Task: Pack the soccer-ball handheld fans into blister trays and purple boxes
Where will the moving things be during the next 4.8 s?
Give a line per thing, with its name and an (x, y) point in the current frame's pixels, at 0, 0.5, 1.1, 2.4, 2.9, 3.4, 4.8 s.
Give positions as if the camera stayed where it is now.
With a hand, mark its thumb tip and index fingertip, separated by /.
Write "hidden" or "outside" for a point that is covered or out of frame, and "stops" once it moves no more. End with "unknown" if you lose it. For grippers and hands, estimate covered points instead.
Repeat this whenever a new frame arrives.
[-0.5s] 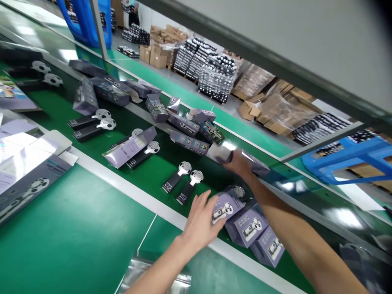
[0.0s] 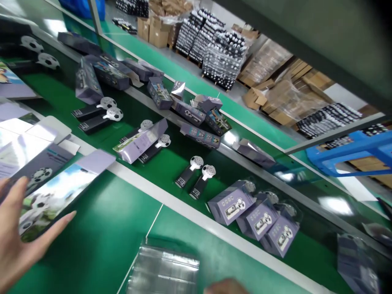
purple fan box with photo side: (61, 193) (61, 193) (61, 193) (61, 193) (61, 193) (158, 198) (367, 267)
purple fan box: (142, 141) (142, 141) (167, 152) (366, 257) stops
soccer-ball handheld fan: (203, 180) (203, 180) (203, 180) (203, 180) (203, 180) (275, 209) (286, 201)
clear blister tray: hidden (228, 285) (213, 189) (220, 168) stops
clear blister tray: hidden hidden hidden hidden (232, 199) (250, 203) (287, 202)
right hand: (209, 283)/outside (253, 264)/(257, 291) (224, 192)/(212, 187) unknown

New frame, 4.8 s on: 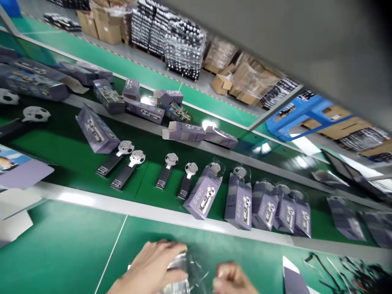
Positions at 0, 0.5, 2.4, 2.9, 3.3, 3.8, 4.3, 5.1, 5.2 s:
purple fan box: (97, 129) (111, 133) (263, 210) stops
purple fan box with photo side: (21, 167) (21, 167) (21, 167) (83, 172) (116, 175) (147, 177) (152, 183) (250, 206) (250, 206)
soccer-ball handheld fan: (167, 170) (167, 170) (167, 170) (167, 170) (167, 170) (223, 174) (211, 207) (251, 174) (251, 174)
clear blister tray: hidden (197, 191) (235, 171) hidden hidden hidden hidden hidden hidden
clear blister tray: hidden hidden (233, 267) (220, 211) (214, 188) (216, 172) (212, 205) hidden hidden
left hand: (184, 286)/(189, 258) (126, 139)/(101, 133) unknown

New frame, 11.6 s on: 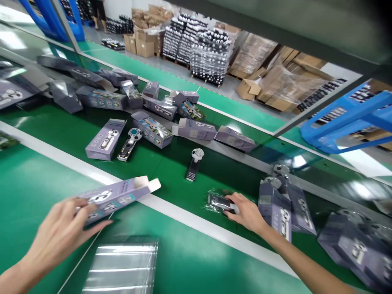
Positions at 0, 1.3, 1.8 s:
purple fan box: (110, 198) (250, 220) (250, 220)
soccer-ball handheld fan: (223, 203) (241, 181) hidden
clear blister tray: (220, 203) (241, 181) hidden
clear blister tray: hidden (160, 268) (220, 180)
left hand: (105, 224)/(97, 215) (147, 250)/(137, 238) (139, 149)/(111, 136)
right hand: (226, 210)/(224, 201) (170, 280)/(174, 279) (230, 175)/(221, 180)

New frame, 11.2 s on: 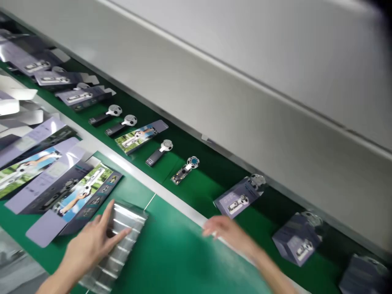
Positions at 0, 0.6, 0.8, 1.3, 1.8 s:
purple fan box with photo side: (80, 200) (80, 200) (80, 200) (124, 191) (169, 182)
soccer-ball handheld fan: (159, 153) (159, 153) (159, 153) (161, 166) (187, 210)
clear blister tray: hidden (188, 178) (163, 162) (170, 164) (202, 215)
left hand: (132, 217)/(116, 196) (143, 226)/(131, 209) (108, 197)/(91, 176) unknown

